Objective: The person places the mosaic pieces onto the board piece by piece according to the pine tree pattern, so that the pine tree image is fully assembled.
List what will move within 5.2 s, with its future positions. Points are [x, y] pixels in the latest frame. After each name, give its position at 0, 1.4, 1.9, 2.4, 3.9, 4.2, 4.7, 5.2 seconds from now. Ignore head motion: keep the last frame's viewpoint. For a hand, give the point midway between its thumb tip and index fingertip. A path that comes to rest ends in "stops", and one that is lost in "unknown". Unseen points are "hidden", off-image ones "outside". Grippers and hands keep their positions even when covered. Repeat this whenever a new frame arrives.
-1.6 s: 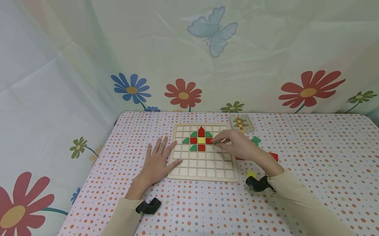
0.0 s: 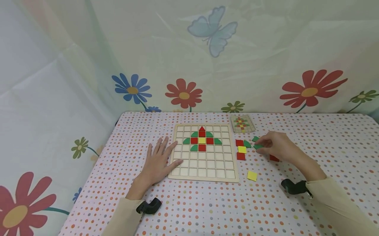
green quarter-circle tile: [258, 146] [216, 144] [210, 148] stops
right hand: [264, 149] [223, 147] [217, 147] [217, 147] [259, 134] [263, 139] stops

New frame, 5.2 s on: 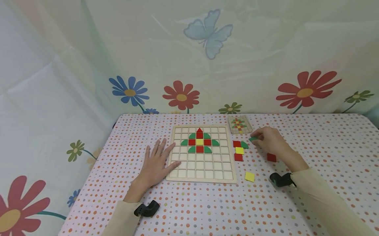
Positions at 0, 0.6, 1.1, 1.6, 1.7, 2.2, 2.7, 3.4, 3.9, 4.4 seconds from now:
green quarter-circle tile: [253, 138] [239, 134] [188, 150] [183, 156] stops
right hand: [260, 140] [244, 137] [196, 150] [191, 154] [191, 154] [191, 156] [191, 157] [212, 158] [244, 159] [243, 159]

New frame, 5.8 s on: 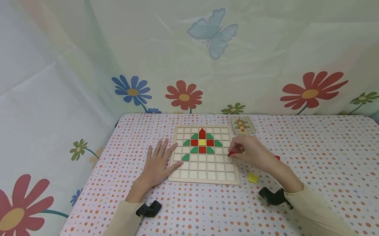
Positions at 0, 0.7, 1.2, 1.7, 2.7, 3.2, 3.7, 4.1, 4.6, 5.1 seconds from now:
red square tile: [232, 153] [194, 156] stops
yellow square tile: [243, 150] [243, 150] [243, 150] [243, 150] [243, 150] [243, 150] [242, 151] [242, 151] [243, 152] [223, 151]
right hand: [237, 157] [202, 154] [200, 155] [200, 156] [235, 150] [248, 153] [249, 153] [249, 153] [250, 154] [231, 151]

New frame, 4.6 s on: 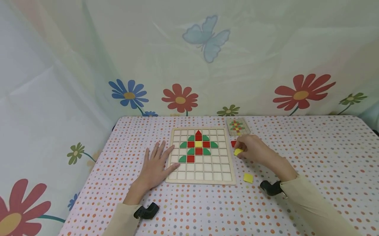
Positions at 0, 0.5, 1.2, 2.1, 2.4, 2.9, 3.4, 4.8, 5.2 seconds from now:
yellow square tile: [238, 152] [218, 152] [199, 158] stops
red square tile: [269, 158] [269, 158] [269, 158] [269, 158] [269, 158] [269, 158] [269, 158] [259, 155] [221, 154]
right hand: [245, 154] [226, 152] [206, 156] [206, 157] [206, 157] [213, 159] [263, 160] [264, 157] [228, 154]

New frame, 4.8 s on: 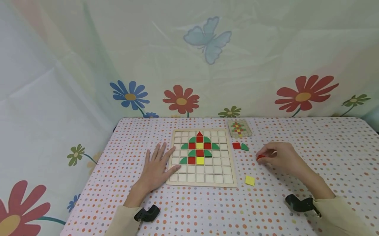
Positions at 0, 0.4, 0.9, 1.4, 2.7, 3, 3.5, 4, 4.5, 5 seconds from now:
red square tile: [261, 157] [222, 156] [208, 159] stops
green quarter-circle tile: [245, 147] [245, 147] [245, 147] [245, 147] [245, 147] [245, 147] [245, 145] [245, 148] [220, 157] [217, 160]
right hand: [265, 159] [229, 156] [216, 158] [215, 160] [240, 147] [249, 145] [250, 147] [252, 150] [228, 157] [224, 160]

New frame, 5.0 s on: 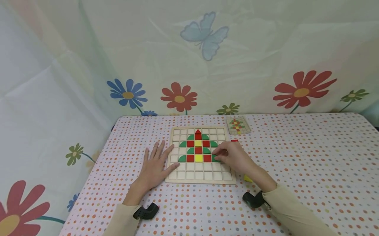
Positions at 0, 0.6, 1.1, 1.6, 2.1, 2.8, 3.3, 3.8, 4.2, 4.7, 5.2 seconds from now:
red square tile: [235, 141] [235, 141] [235, 141] [235, 141] [235, 142] [237, 141] [223, 145] [200, 165] stops
right hand: [223, 157] [222, 158] [224, 156] [241, 138] [240, 144] [243, 144] [230, 147] [208, 163] [205, 164] stops

